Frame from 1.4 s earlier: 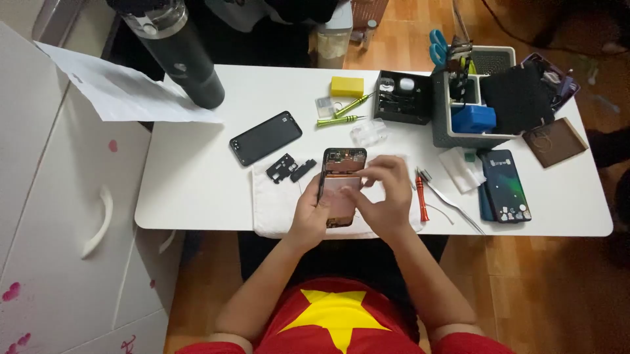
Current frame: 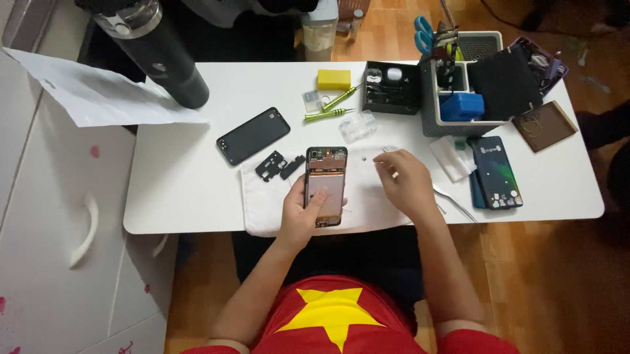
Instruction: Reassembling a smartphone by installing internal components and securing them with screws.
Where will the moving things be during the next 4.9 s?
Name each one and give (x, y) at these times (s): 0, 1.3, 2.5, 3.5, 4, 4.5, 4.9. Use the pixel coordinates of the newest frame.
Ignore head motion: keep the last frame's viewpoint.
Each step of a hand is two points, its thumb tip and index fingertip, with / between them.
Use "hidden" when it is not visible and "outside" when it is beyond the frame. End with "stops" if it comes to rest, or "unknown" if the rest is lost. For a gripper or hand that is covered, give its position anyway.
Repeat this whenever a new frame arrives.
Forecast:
opened smartphone with exposed battery: (326, 186) (331, 193) (348, 206) (355, 221) (359, 231) (359, 228) (354, 218)
left hand: (328, 189)/(329, 177) (332, 201)/(331, 183) (347, 220)/(349, 196) (349, 238)/(358, 223) (350, 244)/(360, 223) (352, 241)/(363, 223) (352, 230)/(361, 208)
right hand: (380, 167)/(375, 160) (350, 176)/(347, 180) (359, 209)/(365, 183) (369, 225)/(372, 211) (374, 232)/(371, 218) (375, 229)/(377, 222) (369, 223)/(378, 213)

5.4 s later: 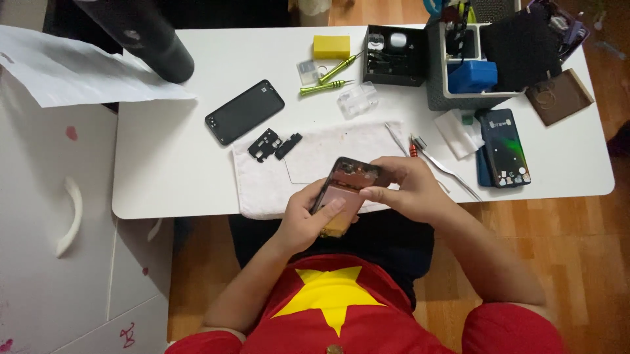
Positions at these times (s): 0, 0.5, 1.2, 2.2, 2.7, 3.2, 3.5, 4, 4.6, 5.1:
opened smartphone with exposed battery: (345, 195) (348, 190) (335, 156) stops
thin antenna cable: (297, 183) (297, 183) (297, 183) (297, 183) (333, 180) (340, 168) (346, 164) hidden hidden hidden
left hand: (348, 202)/(354, 182) (353, 198)/(350, 172) (302, 167)/(304, 153) (286, 172)/(282, 177) (305, 187)/(304, 183) (302, 169)/(306, 171) (312, 171)/(316, 166) (360, 195)/(360, 167) (366, 201)/(365, 166) (369, 200)/(370, 165)
right hand: (357, 194)/(358, 178) (363, 181)/(365, 166) (376, 169)/(386, 140) (395, 175)/(391, 164) (353, 188)/(351, 188) (362, 168)/(363, 171) (369, 165)/(365, 170) (386, 156)/(383, 154) stops

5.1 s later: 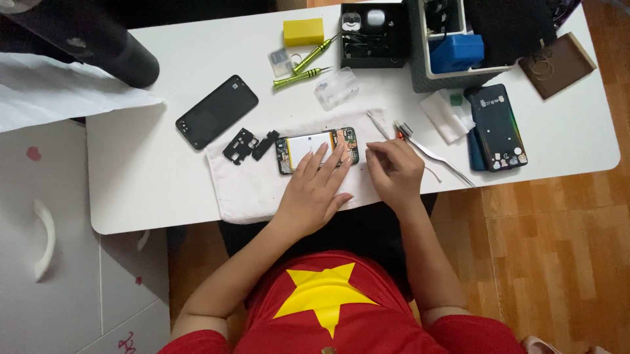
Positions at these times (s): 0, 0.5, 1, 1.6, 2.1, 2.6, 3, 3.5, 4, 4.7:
right hand: (370, 149)/(367, 146) (371, 157)/(363, 153) (372, 166)/(356, 159) (359, 163)/(358, 164) (358, 162)/(360, 167) (367, 167)/(354, 160) stops

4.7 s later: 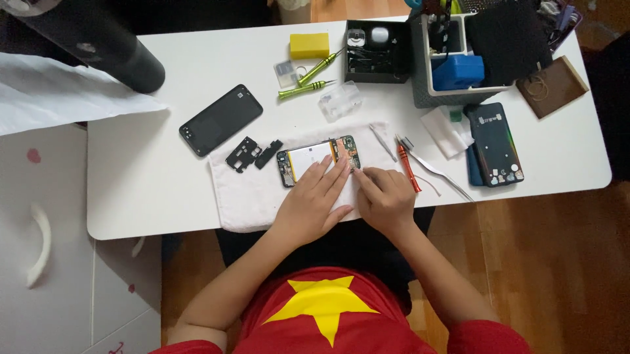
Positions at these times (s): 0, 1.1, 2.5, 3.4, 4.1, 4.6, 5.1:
right hand: (367, 179)/(356, 172) (367, 177)/(356, 170) (369, 176)/(356, 169) (364, 176)/(356, 173) (360, 162)/(357, 155) (359, 166)/(356, 157) (358, 173)/(355, 153)

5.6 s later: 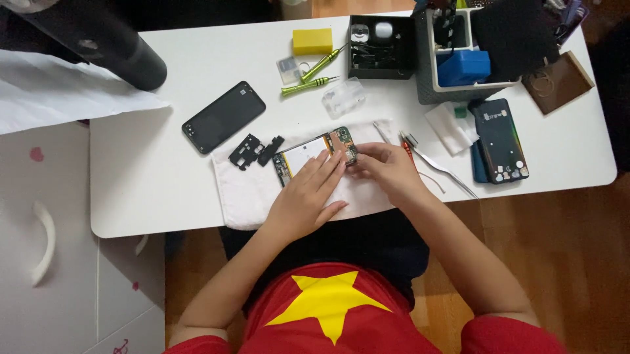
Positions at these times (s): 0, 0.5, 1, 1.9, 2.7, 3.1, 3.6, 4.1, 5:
left hand: (347, 204)/(346, 163) (347, 204)/(346, 165) (347, 202)/(346, 164) (349, 200)/(347, 161) (349, 198)/(345, 161) (349, 199)/(348, 163) (335, 198)/(335, 172) (335, 198)/(334, 172) (345, 195)/(343, 165)

